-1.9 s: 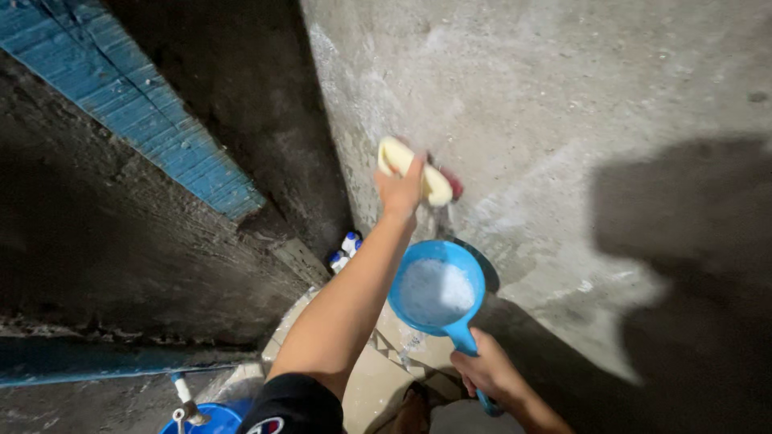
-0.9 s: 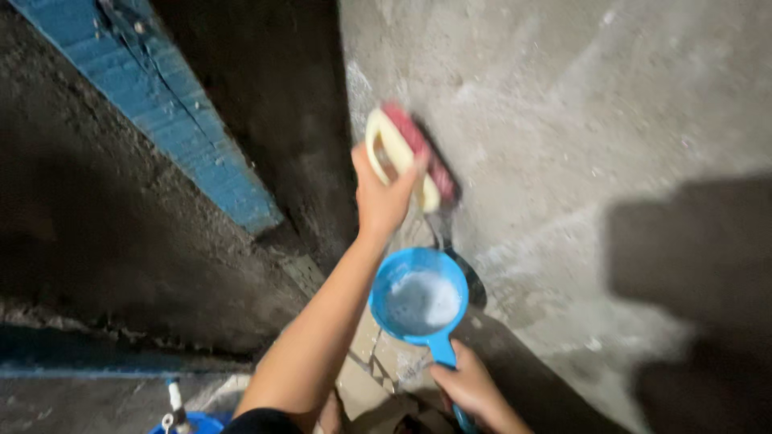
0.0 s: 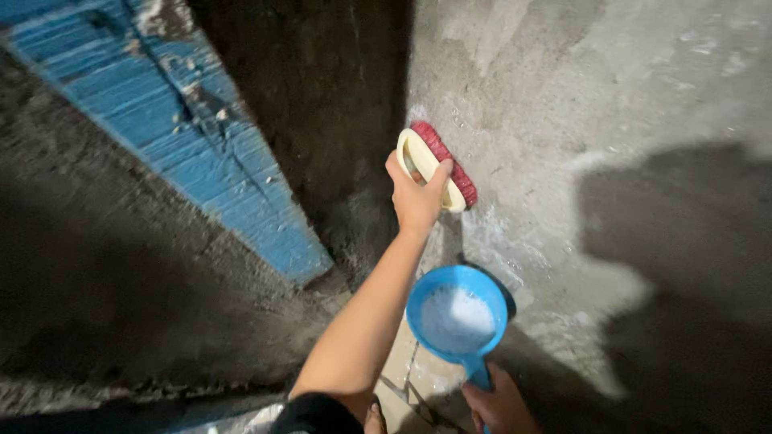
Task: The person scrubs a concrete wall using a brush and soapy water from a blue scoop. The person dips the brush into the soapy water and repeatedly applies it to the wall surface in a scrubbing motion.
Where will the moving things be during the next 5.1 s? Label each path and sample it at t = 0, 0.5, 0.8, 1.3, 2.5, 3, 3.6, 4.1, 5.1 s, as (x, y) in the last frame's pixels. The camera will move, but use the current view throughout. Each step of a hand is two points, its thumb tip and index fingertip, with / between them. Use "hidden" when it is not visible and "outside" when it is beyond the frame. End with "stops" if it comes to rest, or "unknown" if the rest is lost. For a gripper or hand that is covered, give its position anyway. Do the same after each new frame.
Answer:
cream scrub brush with red bristles: (435, 166) (428, 207) (433, 253) (437, 213) (413, 226) (428, 298) (466, 201) (478, 133) (463, 241)
blue plastic scoop: (458, 317) (459, 346) (461, 326) (444, 323) (447, 334) (421, 320) (466, 305) (445, 307) (461, 268)
left hand: (443, 175)/(397, 162) (434, 202)/(401, 191) (444, 254)/(412, 241) (448, 221)/(403, 200) (410, 211)/(387, 210) (432, 318)/(406, 276) (489, 214)/(441, 174) (490, 176)/(440, 126) (463, 265)/(448, 217)
right hand: (465, 384)/(469, 384) (464, 396)/(468, 381) (460, 381)/(464, 368) (450, 384)/(452, 373) (452, 388)/(455, 379) (434, 375)/(434, 371) (464, 366)/(465, 362) (438, 366)/(445, 365) (455, 318)/(464, 308)

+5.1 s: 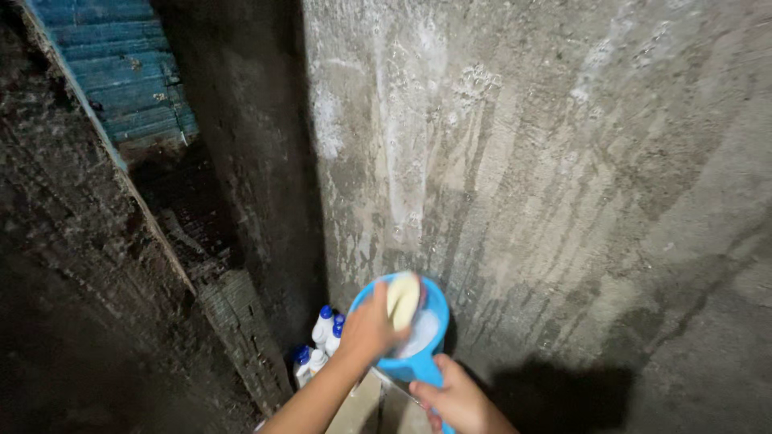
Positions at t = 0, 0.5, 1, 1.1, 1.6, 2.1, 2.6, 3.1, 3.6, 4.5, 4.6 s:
cream scrub brush with red bristles: (404, 301) (426, 97) (473, 60) (478, 117) (526, 133) (589, 166) (643, 116) (421, 301) (479, 170) (453, 216) (447, 193)
blue plastic scoop: (408, 332) (407, 328) (412, 323) (412, 320) (422, 312) (442, 322) (436, 321) (429, 335) (427, 336) (407, 362) (403, 357)
left hand: (409, 325)/(387, 282) (441, 142)/(397, 96) (470, 124)/(445, 70) (464, 170)/(460, 115) (488, 158)/(523, 126) (543, 185)/(588, 157) (583, 140)/(649, 104) (395, 315)/(427, 294) (449, 217)/(473, 172) (424, 242)/(447, 206) (421, 234)/(435, 193)
right hand: (412, 387)/(419, 377) (426, 390)/(433, 381) (437, 378)/(437, 366) (444, 378)/(443, 366) (472, 366)/(464, 353) (487, 376)/(490, 364) (483, 377)/(483, 364) (463, 390)/(464, 374) (456, 391)/(458, 379) (438, 411)/(439, 404) (436, 409)/(436, 403)

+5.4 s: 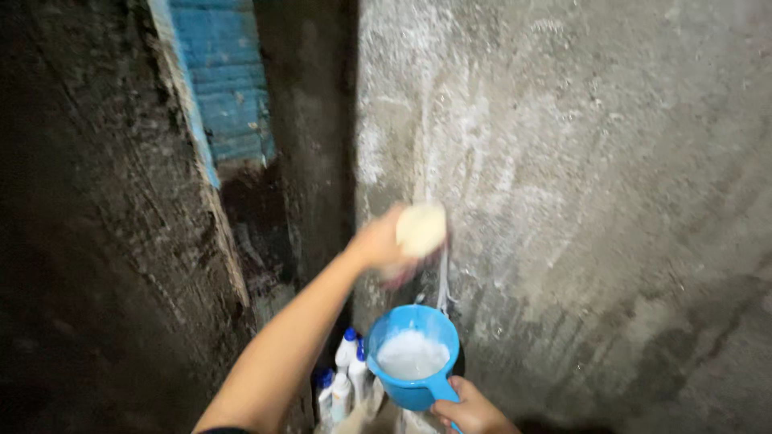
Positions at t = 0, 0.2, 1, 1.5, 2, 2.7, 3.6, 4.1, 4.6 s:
cream scrub brush with red bristles: (419, 233) (426, 164) (391, 117) (376, 214) (376, 235) (405, 268) (423, 380) (404, 288) (403, 336)
blue plastic scoop: (414, 356) (416, 350) (406, 336) (401, 373) (404, 384) (415, 398) (415, 394) (416, 397) (417, 415)
left hand: (427, 257)/(424, 213) (437, 191)/(405, 142) (411, 124)/(356, 92) (392, 217)/(348, 196) (389, 241)/(352, 218) (414, 284)/(390, 251) (423, 408)/(407, 364) (421, 293)/(387, 280) (416, 325)/(383, 315)
right hand: (435, 406)/(436, 398) (433, 398)/(435, 394) (429, 384)/(430, 377) (428, 419)/(422, 408) (427, 433)/(422, 415) outside/(433, 431) outside/(431, 433) outside outside

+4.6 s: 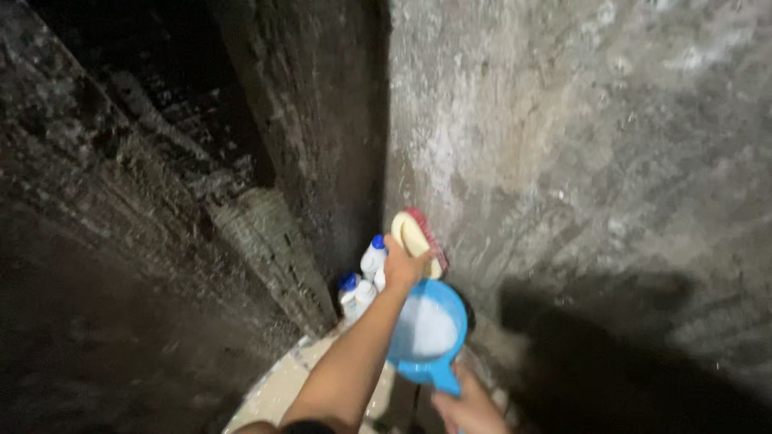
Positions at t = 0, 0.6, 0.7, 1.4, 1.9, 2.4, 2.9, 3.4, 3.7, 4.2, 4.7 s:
cream scrub brush with red bristles: (417, 242) (407, 197) (405, 197) (421, 209) (454, 177) (447, 297) (558, 152) (586, 139) (550, 228) (510, 329) (592, 271)
blue plastic scoop: (425, 329) (430, 328) (430, 329) (427, 331) (439, 333) (457, 334) (471, 325) (519, 331) (532, 334) (527, 337) (526, 348)
left hand: (434, 231)/(394, 213) (403, 191)/(391, 197) (405, 196)/(384, 205) (445, 217)/(403, 204) (476, 207)/(441, 191) (449, 323)/(429, 279) (542, 209)/(519, 148) (541, 203)/(561, 131) (512, 259)/(536, 207) (485, 345)/(507, 304) (555, 283)/(592, 242)
right hand: (437, 395)/(440, 371) (442, 399)/(447, 372) (442, 400)/(446, 374) (438, 400)/(442, 376) (448, 400)/(447, 382) (457, 400)/(461, 387) (484, 390)/(491, 364) (528, 406)/(531, 389) (540, 411)/(546, 398) (531, 412)/(543, 384) outside/(547, 413)

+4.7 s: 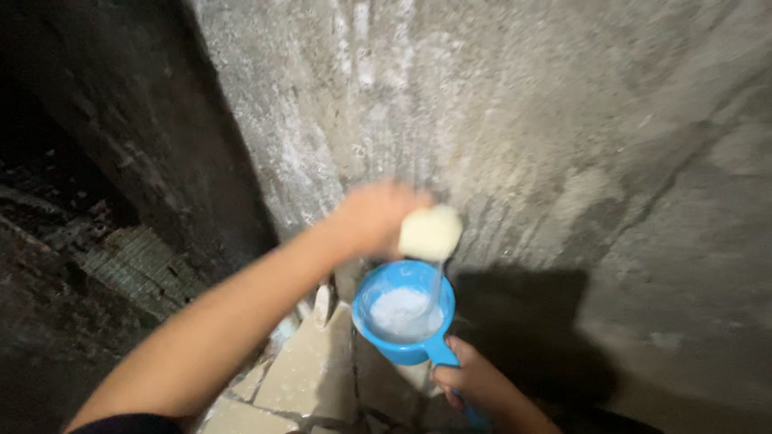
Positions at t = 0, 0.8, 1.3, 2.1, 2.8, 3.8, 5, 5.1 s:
cream scrub brush with red bristles: (428, 233) (449, 218) (430, 250) (553, 101) (528, 237) (492, 250) (523, 273) (534, 279)
blue plastic scoop: (404, 311) (445, 319) (448, 319) (447, 300) (446, 317) (433, 327) (422, 330) (418, 332)
left hand: (405, 250)/(422, 210) (428, 225)/(460, 198) (408, 256)/(436, 241) (501, 162)/(542, 93) (510, 230)/(564, 211) (495, 262)/(520, 260) (500, 281)/(535, 274) (514, 293)/(543, 290)
right hand: (436, 375)/(430, 360) (472, 386)/(470, 365) (474, 386)/(478, 367) (483, 368)/(480, 355) (481, 382)/(481, 377) (464, 392)/(457, 372) (434, 383)/(437, 357) (431, 388)/(432, 362)

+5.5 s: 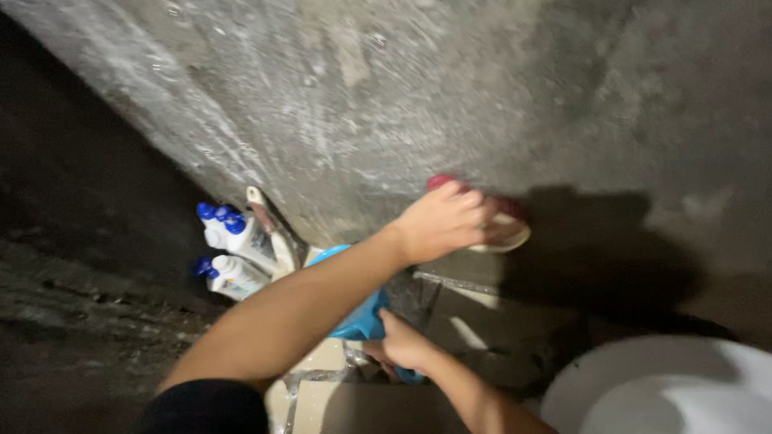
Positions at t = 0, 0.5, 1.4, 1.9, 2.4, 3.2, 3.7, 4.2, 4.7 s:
cream scrub brush with red bristles: (486, 219) (496, 214) (369, 290) (413, 232) (404, 243) (342, 263) (338, 311) (351, 312) (338, 294)
blue plastic scoop: (350, 297) (371, 285) (360, 294) (358, 303) (355, 310) (364, 300) (320, 307) (322, 308) (328, 306)
left hand: (457, 234)/(500, 229) (472, 227)/(502, 220) (347, 288)/(381, 275) (401, 245)/(431, 244) (399, 259)/(426, 252) (323, 274)/(347, 251) (322, 313)/(340, 296) (345, 326)/(352, 312) (335, 298)/(329, 283)
right hand: (368, 350)/(373, 318) (385, 338)/(387, 316) (373, 344)/(378, 327) (372, 356)/(377, 341) (366, 360)/(379, 334) (375, 348)/(380, 334) (339, 357)/(345, 344) stops

